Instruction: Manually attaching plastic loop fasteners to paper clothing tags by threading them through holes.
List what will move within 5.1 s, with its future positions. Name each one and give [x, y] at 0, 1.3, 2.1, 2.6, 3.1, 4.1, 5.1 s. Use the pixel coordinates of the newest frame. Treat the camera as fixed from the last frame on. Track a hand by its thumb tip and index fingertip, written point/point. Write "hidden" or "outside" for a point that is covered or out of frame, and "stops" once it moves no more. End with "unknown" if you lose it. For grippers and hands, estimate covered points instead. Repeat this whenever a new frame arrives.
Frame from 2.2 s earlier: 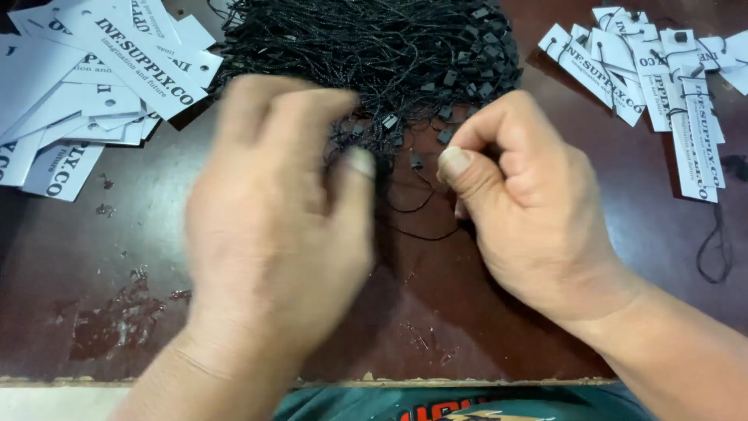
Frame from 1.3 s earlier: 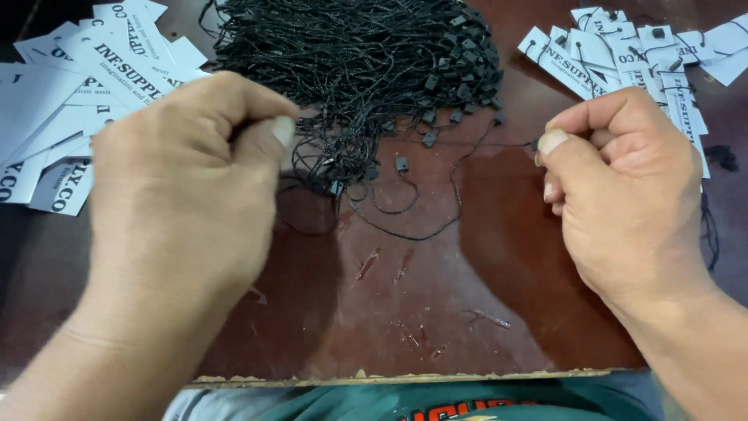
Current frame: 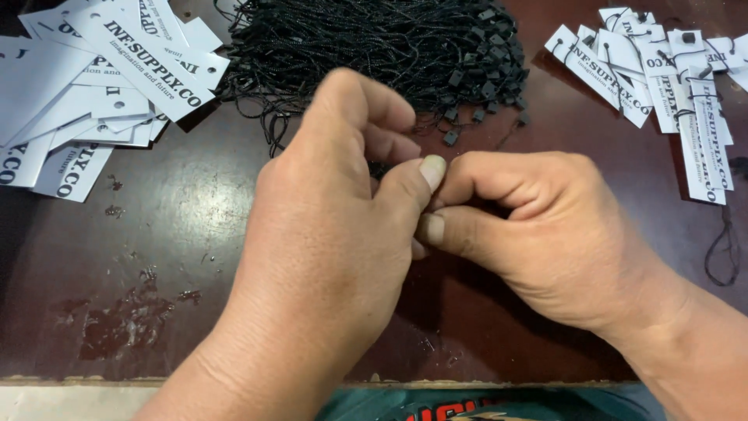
black string loop fastener: [429, 205] [454, 201] [493, 189] [532, 143] [496, 166] [556, 120] [518, 211]
white printed paper tag: [147, 60] [359, 182] [463, 151] [436, 134] [442, 141] [447, 188] [467, 144]
left hand: [423, 168]/[411, 137] [330, 228]/[340, 235] [461, 200]/[423, 112] [463, 192]/[458, 197] [505, 210]/[510, 201] [427, 213]/[416, 246] [526, 188]/[485, 215]
right hand: [421, 222]/[427, 238] [454, 155]/[419, 161] [478, 128]/[490, 134] [537, 147]/[515, 115] [554, 145]/[532, 89] [631, 51]/[645, 8] [483, 220]/[578, 5]

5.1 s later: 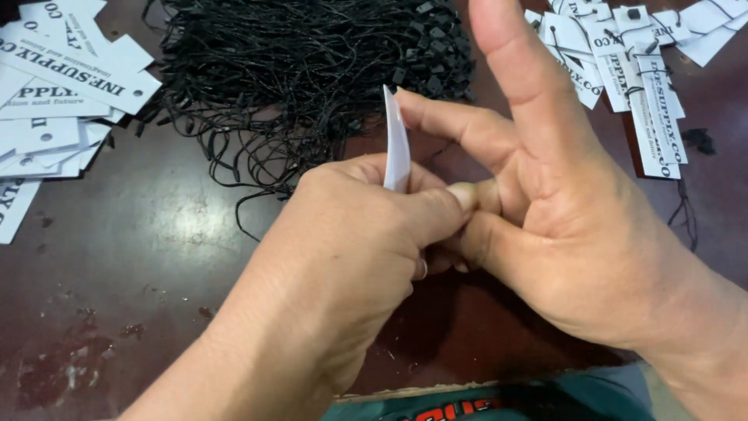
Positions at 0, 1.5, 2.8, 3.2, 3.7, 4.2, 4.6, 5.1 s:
black string loop fastener: [465, 213] [454, 180] [481, 135] [457, 145] [474, 178] [467, 168] [419, 116] [464, 162]
white printed paper tag: [396, 152] [378, 128] [423, 151] [441, 165] [449, 231] [472, 246] [516, 187] [574, 193]
left hand: [477, 187]/[431, 221] [460, 154]/[448, 195] [430, 143]/[432, 194] [444, 176]/[471, 149] [459, 155]/[463, 169] [452, 161]/[443, 172] [260, 112]/[277, 114] [383, 149]/[377, 168]
right hand: [432, 225]/outside [458, 199]/[470, 138] [485, 138]/[491, 145] [470, 146]/[474, 159] [461, 164]/[466, 184] [462, 177]/[455, 190] [543, 125]/[523, 136] [532, 144]/[518, 112]

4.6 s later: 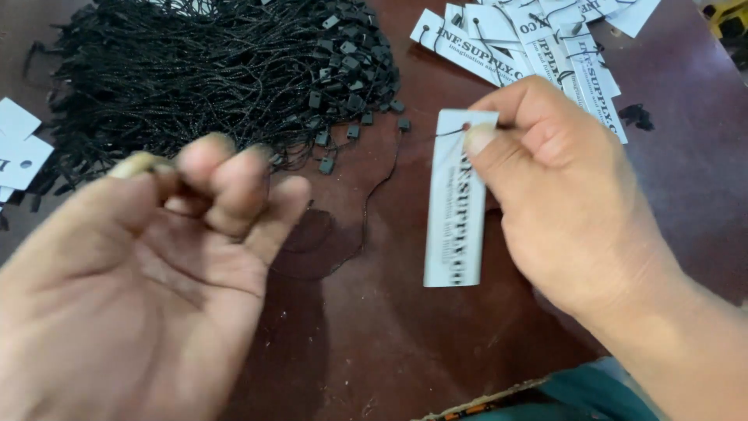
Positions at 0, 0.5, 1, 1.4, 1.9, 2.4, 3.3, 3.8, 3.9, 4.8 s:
black string loop fastener: [339, 147] [383, 198] [428, 162] [396, 160] [393, 165] [390, 175] [399, 159] [393, 166] [401, 167] [505, 103]
white printed paper tag: [458, 199] [500, 216] [452, 219] [450, 227] [420, 212] [415, 234] [420, 202] [418, 208] [426, 211] [417, 154]
left hand: [154, 175]/[172, 175] [295, 197]/[292, 218] [417, 192]/[389, 231] [398, 174]/[400, 245] [375, 189]/[392, 244] [374, 186]/[382, 242] [381, 184]/[400, 235] [380, 180]/[405, 226] [384, 180]/[403, 229] [435, 195]/[413, 214]
right hand: [475, 133]/[457, 146] [452, 169]/[440, 130] [434, 147]/[410, 152] [424, 154]/[409, 156] [432, 181]/[406, 146] [415, 198]/[397, 202] [435, 169]/[417, 170] [431, 194]/[405, 185] [438, 185]/[411, 194] [471, 186]/[432, 219]

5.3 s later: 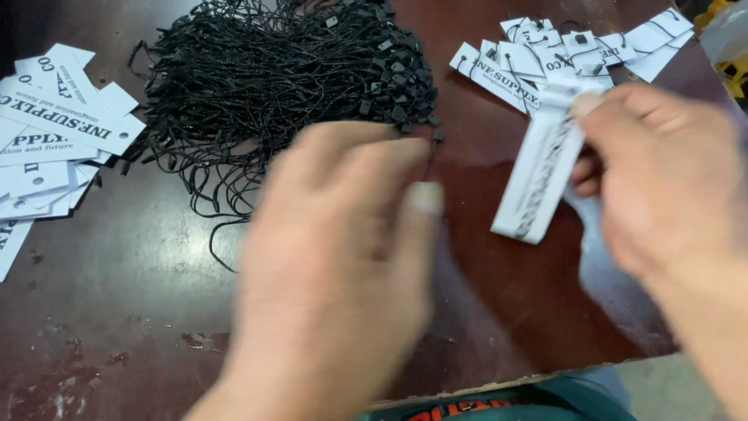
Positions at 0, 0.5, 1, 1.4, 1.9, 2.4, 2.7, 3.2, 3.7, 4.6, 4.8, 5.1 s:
black string loop fastener: [568, 103] [560, 86] stops
white printed paper tag: [546, 160] [565, 122] stops
black string loop fastener: hidden [346, 230] [346, 230] [346, 226] [351, 222] [374, 171] [403, 156] [384, 193] [384, 164] [355, 188] [346, 216] [345, 223]
left hand: [426, 190]/[422, 150] [232, 200]/[248, 197] [236, 197]/[247, 192] [244, 200]/[256, 196] [247, 199]/[255, 194] [352, 226]/[353, 156] [359, 176]/[366, 190] [358, 173]/[351, 199] [312, 165]/[305, 184] [328, 164]/[317, 156] [323, 182]/[328, 172] [320, 204]/[335, 194]
right hand: [586, 101]/[567, 126] [635, 45]/[646, 31] [359, 205]/[343, 191] [359, 201]/[352, 196] [370, 191]/[386, 193] [387, 170]/[371, 166] [441, 136]/[441, 131] [393, 217]/[374, 120] [450, 156]/[442, 167] [340, 202]/[338, 182] [327, 233]/[329, 220] [329, 231]/[332, 228]

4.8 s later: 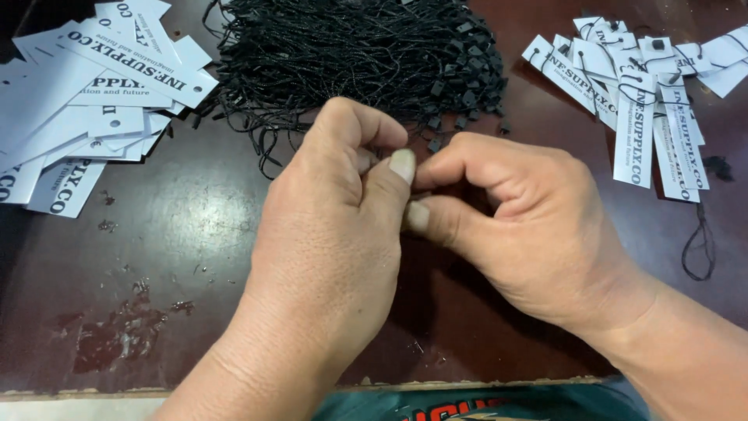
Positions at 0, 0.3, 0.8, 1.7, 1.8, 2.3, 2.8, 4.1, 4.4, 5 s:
black string loop fastener: [411, 196] [407, 204] [427, 176] [434, 175] [425, 188] [432, 182] [433, 181] [447, 170] [437, 182] [464, 181]
white printed paper tag: [138, 63] [138, 63] [175, 82] [304, 190] [355, 186] [315, 199] [340, 176] [438, 175] [432, 187] [456, 251]
left hand: [401, 158]/[403, 150] [393, 181]/[406, 173] [195, 102]/[185, 31] [269, 131]/[279, 176] [330, 172]/[325, 208] [288, 229]/[301, 155] [266, 188]/[317, 143] [438, 193]/[451, 169] [422, 206]/[459, 191] [448, 170]/[426, 182]
right hand: [400, 210]/[403, 198] [401, 208]/[403, 206] [431, 179]/[434, 191] [437, 177]/[444, 191] [426, 193]/[435, 203] [436, 182]/[442, 200] [437, 183]/[444, 197] [445, 175]/[448, 190] [436, 186]/[440, 208] [453, 185]/[445, 193]

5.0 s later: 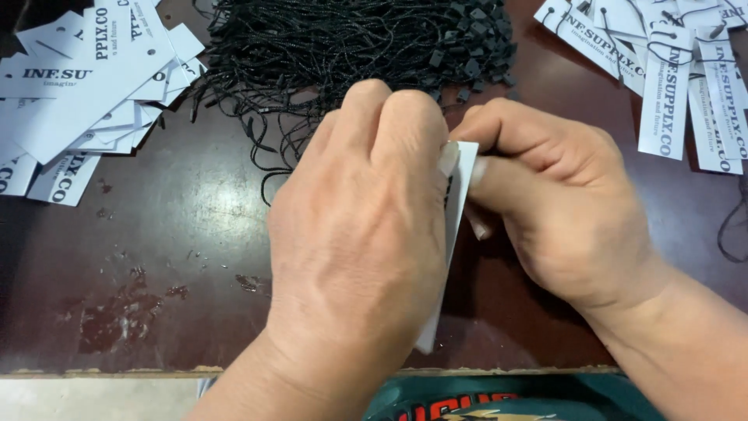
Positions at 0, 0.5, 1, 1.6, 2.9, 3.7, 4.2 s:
black string loop fastener: [458, 158] [395, 124] [359, 138] [369, 133] [410, 161] [423, 170] [426, 151]
white printed paper tag: [450, 234] [463, 147] [519, 139] [518, 148] [523, 159] [533, 203] [510, 197]
left hand: [441, 147]/[417, 160] [265, 151]/[293, 166] [210, 124]/[241, 143] [232, 149]/[259, 166] [269, 178]/[290, 190] [320, 195]/[318, 211] [358, 204]/[348, 212]
right hand: [448, 163]/[440, 172] [506, 96]/[506, 124] [486, 95]/[485, 106] [495, 126]/[483, 115] [518, 124]/[472, 95] [561, 81]/[475, 120] [481, 130]/[455, 127]

